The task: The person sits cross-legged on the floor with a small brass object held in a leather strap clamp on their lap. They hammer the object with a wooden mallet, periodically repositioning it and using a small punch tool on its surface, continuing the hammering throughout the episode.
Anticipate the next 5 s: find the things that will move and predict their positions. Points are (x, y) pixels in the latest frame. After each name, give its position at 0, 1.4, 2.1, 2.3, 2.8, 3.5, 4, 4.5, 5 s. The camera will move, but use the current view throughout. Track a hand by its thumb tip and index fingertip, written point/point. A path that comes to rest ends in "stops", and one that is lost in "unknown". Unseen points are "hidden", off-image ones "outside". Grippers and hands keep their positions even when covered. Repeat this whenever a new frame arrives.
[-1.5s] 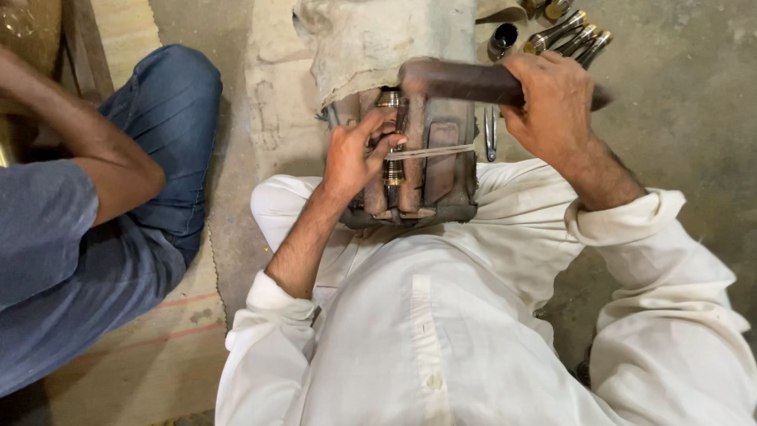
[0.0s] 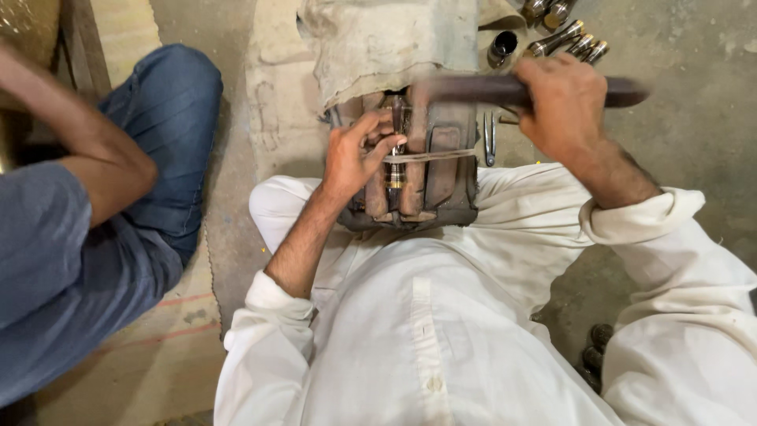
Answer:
dark wooden mallet stick: (526, 91) (513, 69) (524, 50) (516, 52) (517, 76) (509, 66) (514, 64) (490, 89) (513, 57)
right hand: (515, 105)/(519, 79) (520, 86)/(514, 56) (508, 74)/(526, 47) (509, 77)/(523, 48) (522, 93)/(519, 65) (510, 80)/(503, 53) (518, 80)/(509, 52) (487, 111)/(499, 93) (516, 81)/(524, 55)

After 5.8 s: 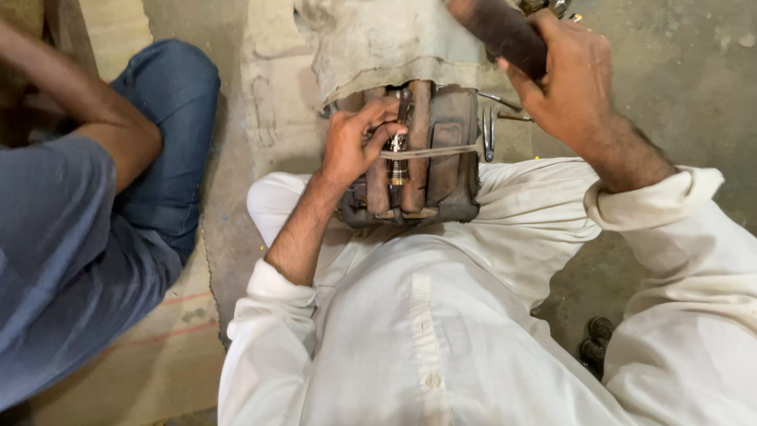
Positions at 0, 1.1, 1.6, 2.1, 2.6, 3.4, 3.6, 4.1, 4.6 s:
dark wooden mallet stick: (520, 45) (541, 74) (507, 57) (503, 63) (512, 41) (519, 75) (509, 83) (516, 81) (504, 60)
small metal punch: (403, 111) (391, 105) (399, 112) (399, 111) (400, 113) (387, 108) (401, 122) stops
left hand: (397, 124)/(396, 98) (393, 118)/(389, 92) (400, 130)/(389, 105) (401, 128)/(394, 106) (400, 131)/(393, 106) (396, 127)/(384, 106) (401, 135)/(395, 114) stops
right hand: (507, 68)/(524, 43) (533, 86)/(520, 62) (502, 74)/(512, 53) (499, 73)/(498, 56) (493, 69)/(513, 42) (512, 91)/(509, 64) (504, 96)/(503, 76) (510, 97)/(508, 72) (509, 81)/(516, 62)

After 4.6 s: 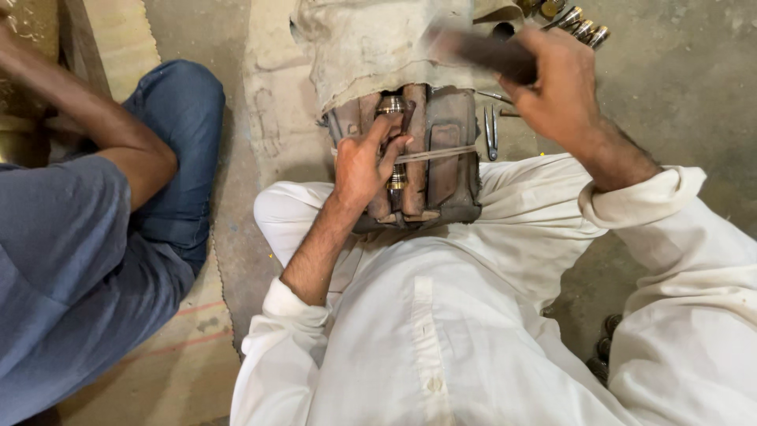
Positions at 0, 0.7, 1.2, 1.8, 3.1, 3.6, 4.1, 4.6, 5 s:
dark wooden mallet stick: (503, 57) (519, 49) (520, 77) (400, 81) (514, 117) (543, 102) (530, 116) (528, 124) (541, 107)
small metal punch: (406, 121) (408, 119) (381, 123) (336, 148) (421, 112) (425, 113) (428, 113) (430, 115) (432, 109)
left hand: (407, 138)/(398, 116) (406, 136)/(398, 114) (395, 131)/(382, 114) (350, 156)/(339, 143) (415, 129)/(418, 105) (415, 132)/(419, 102) (418, 131)/(427, 105) (393, 127)/(426, 104) (422, 128)/(430, 100)
right hand: (509, 78)/(515, 58) (510, 73)/(524, 53) (516, 95)/(510, 64) (383, 112)/(396, 96) (516, 128)/(522, 102) (524, 124)/(543, 103) (525, 133)/(538, 110) (533, 139)/(544, 115) (522, 136)/(542, 119)

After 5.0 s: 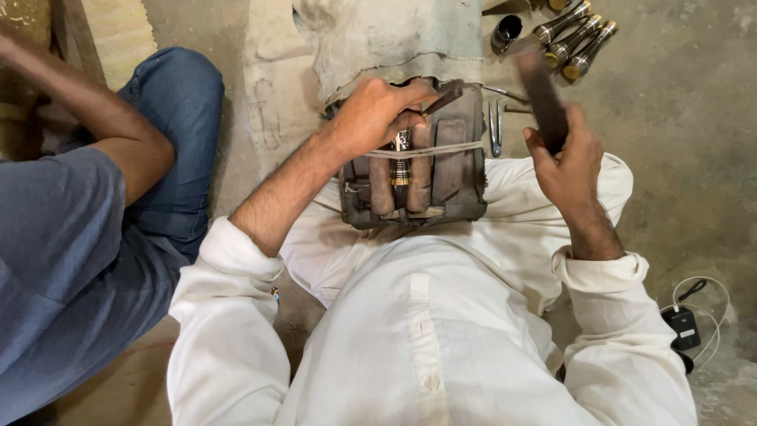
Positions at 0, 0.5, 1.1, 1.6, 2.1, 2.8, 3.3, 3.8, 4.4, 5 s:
dark wooden mallet stick: (546, 104) (515, 138) (530, 115) (524, 121) (518, 132) (529, 117) (514, 129) (520, 131) (521, 130) (501, 145)
small metal punch: (436, 104) (429, 89) (437, 106) (439, 106) (436, 99) (438, 105) (437, 110) (436, 113) (437, 105) (438, 96)
left hand: (426, 124)/(435, 95) (422, 107)/(430, 79) (423, 125)/(434, 97) (423, 124)/(432, 100) (426, 119)/(438, 95) (416, 118)/(432, 98) (419, 122)/(430, 103) (407, 118)/(433, 105) (422, 121)/(434, 99) (424, 118)/(436, 94)
right hand: (527, 133)/(547, 116) (514, 165)/(526, 142) (504, 140)/(522, 129) (526, 137)/(534, 106) (505, 160)/(518, 138) (517, 137)/(538, 113) (517, 144)/(530, 124) (522, 144)/(539, 126) (516, 150)/(533, 130) (494, 177)/(505, 156)

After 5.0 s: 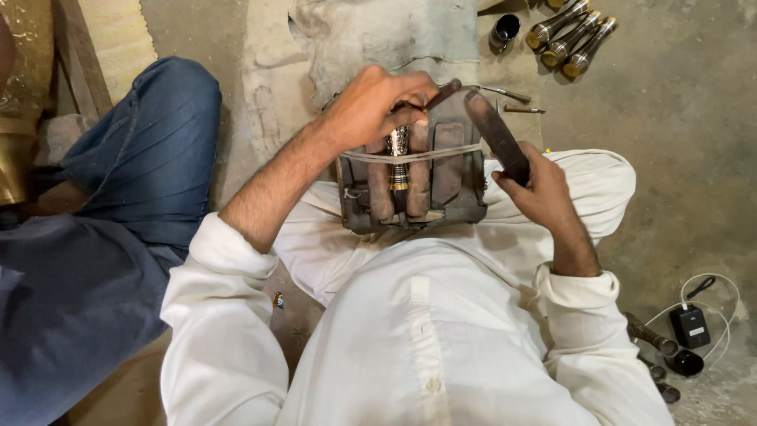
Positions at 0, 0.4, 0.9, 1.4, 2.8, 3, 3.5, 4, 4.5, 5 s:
dark wooden mallet stick: (502, 144) (503, 143) (507, 140) (523, 141) (526, 152) (506, 155) (491, 149) (488, 89) (467, 23) (469, 12)
small metal punch: (436, 98) (440, 111) (440, 115) (439, 118) (446, 119) (440, 95) (418, 80) (378, 101) (382, 99) (386, 99)
left hand: (423, 120)/(435, 96) (427, 127)/(437, 103) (426, 126)/(437, 107) (426, 134)/(438, 109) (427, 130)/(439, 109) (430, 112)/(435, 92) (415, 102)/(418, 73) (395, 111)/(375, 100) (400, 109)/(380, 101) (401, 108)/(380, 96)
right hand: (496, 177)/(506, 155) (486, 166)/(504, 149) (503, 158)/(523, 135) (513, 159)/(540, 137) (519, 169)/(536, 141) (511, 180)/(522, 151) (476, 180)/(488, 163) (479, 113)/(492, 85) (481, 18)/(469, 13) (490, 14)/outside

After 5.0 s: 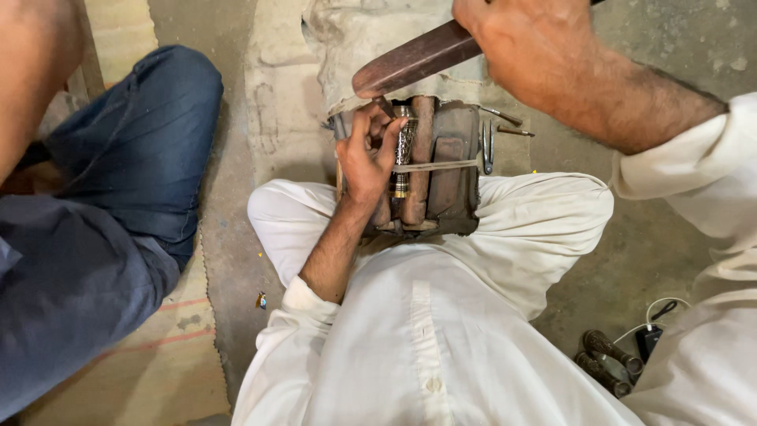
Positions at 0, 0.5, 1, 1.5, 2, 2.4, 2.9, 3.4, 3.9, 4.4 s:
dark wooden mallet stick: (473, 35) (478, 30) (491, 20) (518, 47) (524, 72) (523, 66) (536, 68) (524, 56) (527, 71) (534, 76)
small metal punch: (386, 109) (389, 106) (390, 107) (389, 115) (407, 103) (407, 103) (410, 100) (415, 96) stops
left hand: (399, 119)/(380, 106) (402, 119)/(384, 102) (401, 120)/(384, 102) (396, 122)/(382, 115) (403, 121)/(398, 94) (401, 121)/(398, 96) (409, 118)/(402, 95) (412, 116)/(406, 89) (416, 115)/(413, 88) (417, 117)/(416, 88)
right hand: (493, 39)/(474, 17) (495, 45)/(484, 18) (497, 43)/(502, 12) (515, 53)/(507, 47) (522, 83)/(519, 63) (528, 79)/(520, 51) (530, 80)/(526, 56) (531, 82)/(531, 58) (525, 82)/(532, 64) (529, 83)/(538, 62)

